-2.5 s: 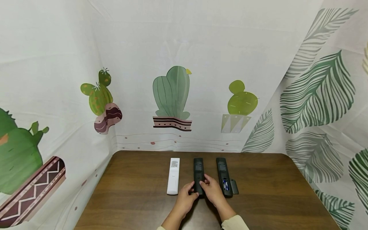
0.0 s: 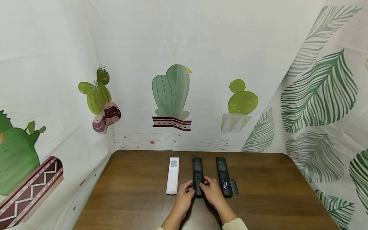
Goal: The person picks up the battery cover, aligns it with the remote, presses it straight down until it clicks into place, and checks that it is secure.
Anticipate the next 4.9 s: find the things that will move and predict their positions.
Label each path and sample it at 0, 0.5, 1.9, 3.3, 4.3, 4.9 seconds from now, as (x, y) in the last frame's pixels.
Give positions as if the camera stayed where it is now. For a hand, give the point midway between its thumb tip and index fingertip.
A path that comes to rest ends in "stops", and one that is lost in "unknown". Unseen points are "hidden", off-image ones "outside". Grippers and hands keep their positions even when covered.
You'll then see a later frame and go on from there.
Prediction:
left hand: (196, 187) (195, 184) (205, 185) (218, 192) (223, 192) (225, 192)
right hand: (204, 181) (205, 179) (223, 175) (237, 181) (236, 183) (234, 184)

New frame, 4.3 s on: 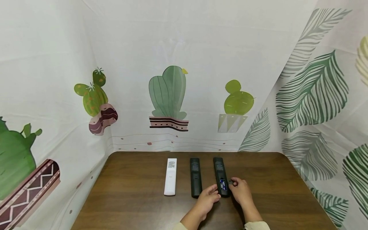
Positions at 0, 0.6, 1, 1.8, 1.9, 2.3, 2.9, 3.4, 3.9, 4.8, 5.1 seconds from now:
black remote control: (221, 176) (221, 176) (221, 176) (220, 177) (220, 177) (220, 177) (219, 176) (217, 175) (212, 173) (205, 173) (203, 172)
black battery cover: (231, 182) (231, 183) (231, 183) (229, 184) (229, 184) (229, 184) (229, 184) (227, 182) (222, 182) (215, 183) (213, 183)
left hand: (221, 192) (222, 191) (222, 190) (221, 187) (221, 187) (221, 187) (220, 188) (217, 186) (212, 186) (204, 186) (202, 185)
right hand: (233, 183) (232, 184) (232, 184) (230, 184) (229, 184) (229, 185) (229, 184) (226, 182) (221, 182) (213, 182) (211, 183)

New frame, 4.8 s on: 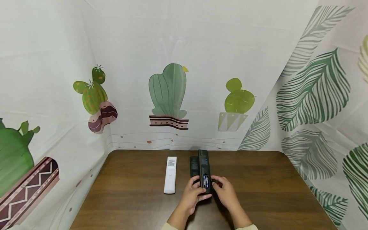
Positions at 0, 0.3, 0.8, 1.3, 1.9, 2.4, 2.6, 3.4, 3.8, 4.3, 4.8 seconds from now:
black battery cover: (215, 181) (213, 182) (210, 181) (209, 178) (205, 177) (201, 179) stops
right hand: (213, 181) (211, 181) (209, 180) (208, 178) (206, 174) (202, 174) (201, 174) (201, 174) (201, 175) (202, 174) (206, 168)

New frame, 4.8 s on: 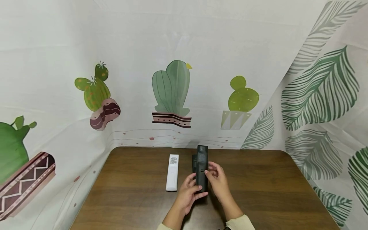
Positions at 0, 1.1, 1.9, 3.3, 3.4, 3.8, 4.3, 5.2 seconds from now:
black remote control: (202, 168) (203, 168) (203, 169) (205, 169) (205, 169) (209, 169) (213, 169) (217, 171)
black battery cover: (202, 179) (202, 180) (202, 180) (205, 181) (205, 181) (208, 181) (212, 180) (217, 182)
left hand: (201, 181) (201, 181) (202, 182) (203, 183) (203, 183) (205, 183) (209, 186) (215, 191)
right hand: (209, 167) (207, 166) (207, 166) (210, 167) (210, 167) (213, 166) (218, 166) (222, 168)

